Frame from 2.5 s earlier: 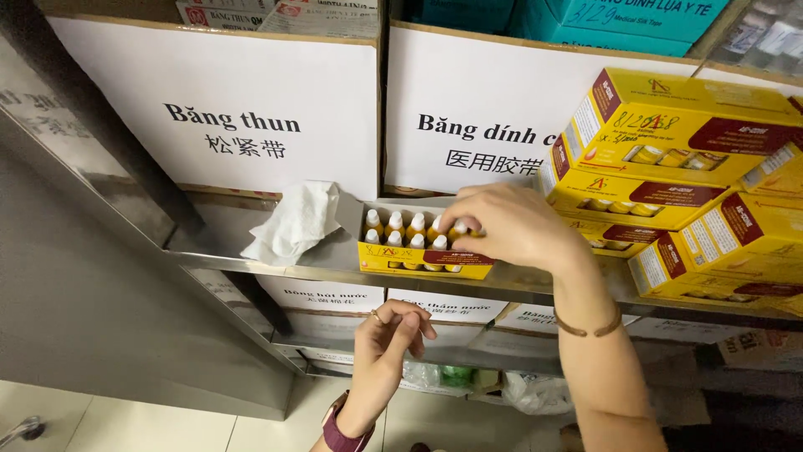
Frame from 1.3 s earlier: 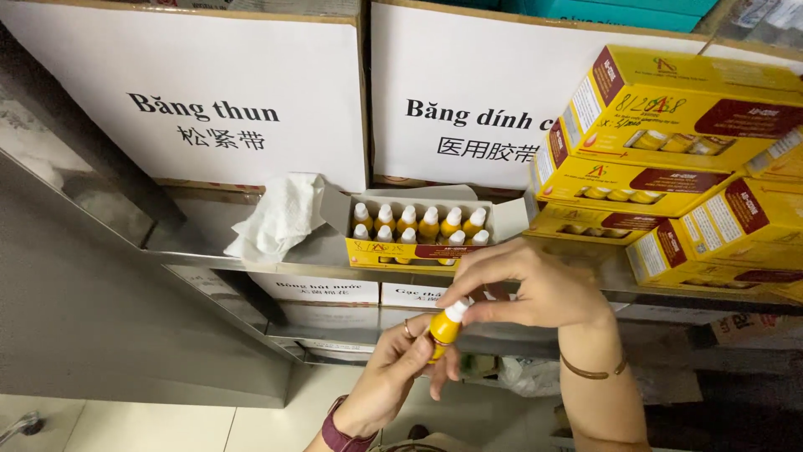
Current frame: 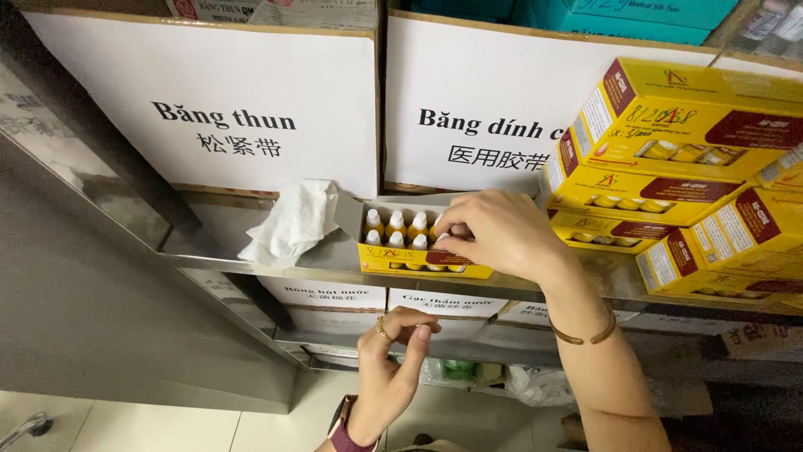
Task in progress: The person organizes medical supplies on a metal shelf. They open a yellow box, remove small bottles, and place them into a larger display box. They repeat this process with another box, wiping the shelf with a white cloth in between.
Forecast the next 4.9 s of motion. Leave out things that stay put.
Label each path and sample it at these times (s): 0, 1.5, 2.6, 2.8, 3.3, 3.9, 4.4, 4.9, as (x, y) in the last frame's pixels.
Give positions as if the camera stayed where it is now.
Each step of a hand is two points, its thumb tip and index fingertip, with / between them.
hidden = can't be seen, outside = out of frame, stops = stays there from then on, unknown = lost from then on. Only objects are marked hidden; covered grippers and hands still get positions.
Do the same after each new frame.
small yellow bottle with white cap: (418, 225) (429, 320) (423, 230) stops
small yellow bottle with white cap: (419, 242) (419, 242) (419, 242) (419, 242) (445, 226) (428, 318) (421, 306) (427, 235)
left hand: (426, 326)/(433, 322) (422, 334)/(433, 309) (389, 320)/(405, 319) (390, 319)/(406, 319) (395, 321)/(411, 319) (407, 325)/(446, 326) (422, 327)/(425, 293) (402, 311)/(411, 293)
right hand: (441, 243)/(442, 232) (445, 321)/(435, 300) (430, 234)/(421, 216) (440, 252)/(425, 234) (456, 236)/(448, 224) (436, 304)/(428, 294) (432, 310)/(430, 288) (427, 233)/(424, 214)

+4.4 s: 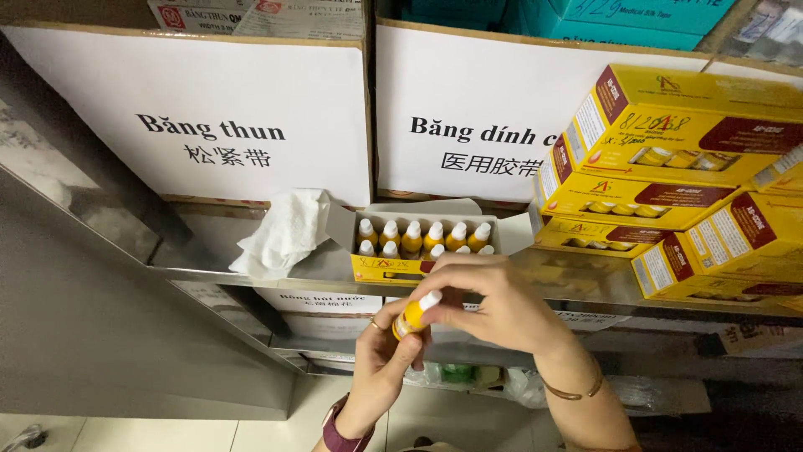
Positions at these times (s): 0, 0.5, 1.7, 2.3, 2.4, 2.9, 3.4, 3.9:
small yellow bottle with white cap: (414, 315) (418, 242) hidden (422, 242) stops
small yellow bottle with white cap: (389, 234) (389, 234) (413, 257) (416, 317) (415, 316) (407, 304) (388, 231) hidden
left hand: (416, 335)/(419, 300) (396, 319)/(404, 300) (371, 310)/(400, 293) (391, 314)/(430, 315) (390, 313)/(429, 309) (382, 322)/(391, 292) (375, 321)/(388, 310) (378, 322)/(390, 320)
right hand: (425, 319)/(422, 296) (419, 240)/(415, 221) (430, 247)/(425, 227) (421, 304)/(411, 298) (422, 304)/(411, 293) (412, 290)/(403, 283) (385, 225)/(383, 215) (404, 261)/(388, 246)

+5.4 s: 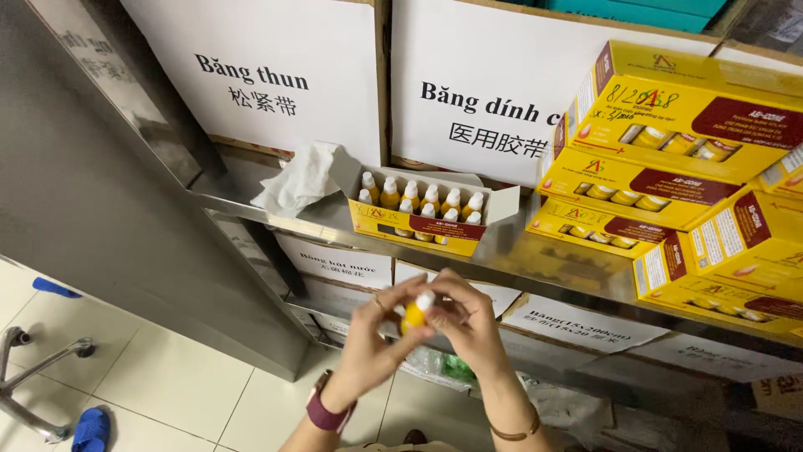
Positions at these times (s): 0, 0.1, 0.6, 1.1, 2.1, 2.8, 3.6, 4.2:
small yellow bottle with white cap: (417, 313) (394, 272) (386, 176) (389, 197) (380, 202) stops
small yellow bottle with white cap: (369, 186) (369, 186) (369, 186) hidden hidden (400, 273) (352, 158) hidden
left hand: (427, 325)/(420, 278) (407, 286)/(398, 251) (398, 181)/(388, 159) (398, 192)/(387, 183) (371, 173)/(360, 170) (374, 253)/(370, 256) (341, 144)/(340, 136) (376, 174)/(362, 160)
right hand: (426, 311)/(415, 292) (433, 307)/(424, 279) (437, 307)/(432, 292) (431, 308)/(426, 295) (426, 312)/(421, 300) (397, 289)/(416, 262) (408, 284)/(402, 253) (410, 293)/(403, 277)

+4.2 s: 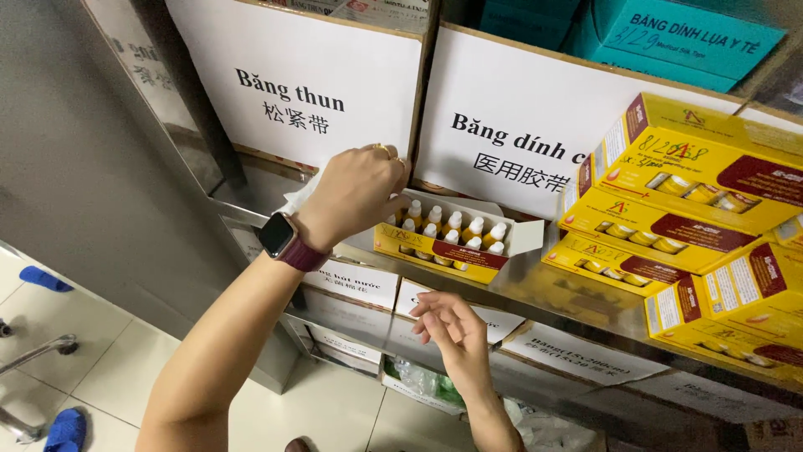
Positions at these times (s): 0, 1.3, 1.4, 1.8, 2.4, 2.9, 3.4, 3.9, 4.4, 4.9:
small yellow bottle with white cap: (452, 236) (452, 236) (452, 236) (452, 236) (452, 236) (452, 236) (452, 236) (452, 236) (460, 255) hidden
small yellow bottle with white cap: (430, 231) (430, 231) (430, 231) (430, 231) (430, 231) (430, 231) (430, 231) (430, 231) (437, 248) hidden
small yellow bottle with white cap: (408, 226) (408, 226) (408, 226) (408, 226) (408, 226) (408, 226) (408, 226) (408, 226) (417, 241) hidden
small yellow bottle with white cap: hidden (416, 290) (419, 300) (421, 304) (426, 299) (385, 206) (387, 224) hidden hidden hidden
left hand: (404, 199)/(393, 185) (393, 287)/(402, 267) (397, 306)/(406, 277) (400, 286)/(397, 280) (408, 282)/(400, 278) (383, 193)/(382, 179) (382, 208)/(375, 192) (389, 209)/(381, 192) (400, 215)/(408, 188) (412, 237)/(408, 220)
right hand: (427, 317)/(420, 301) (417, 322)/(440, 279) (419, 320)/(438, 291) (419, 322)/(439, 298) (425, 321)/(443, 291) (448, 319)/(460, 293) (501, 303)/(519, 288) (563, 238)/(533, 217) (517, 238)/(522, 221) (500, 257)/(502, 248)

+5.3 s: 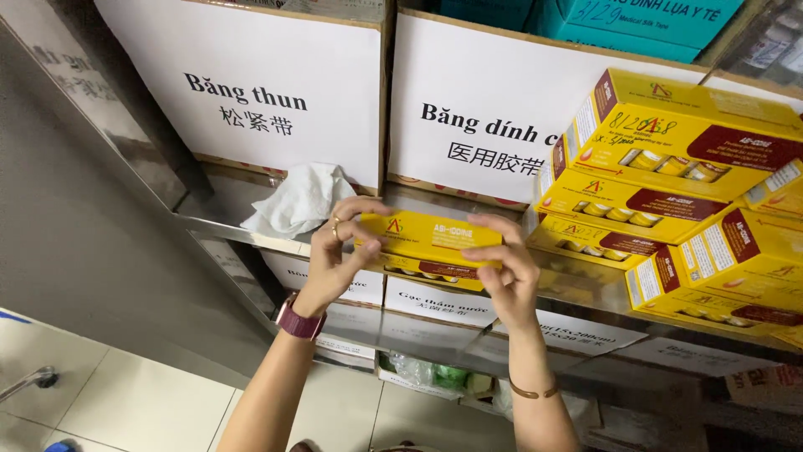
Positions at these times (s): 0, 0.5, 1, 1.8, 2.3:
yellow carton of dropper bottles: (429, 247) (431, 244) (442, 252) (496, 306) (545, 377)
white cloth: (299, 201) (310, 202) (357, 229) (440, 255) hidden
left hand: (378, 247)/(379, 249) (326, 212)/(325, 207) (434, 267)/(433, 217) (444, 317)/(423, 278) (489, 378)/(486, 339)
right hand: (477, 261)/(468, 254) (462, 271)/(487, 246) (458, 278)/(491, 245) (527, 363)/(522, 332) outside/(608, 421)

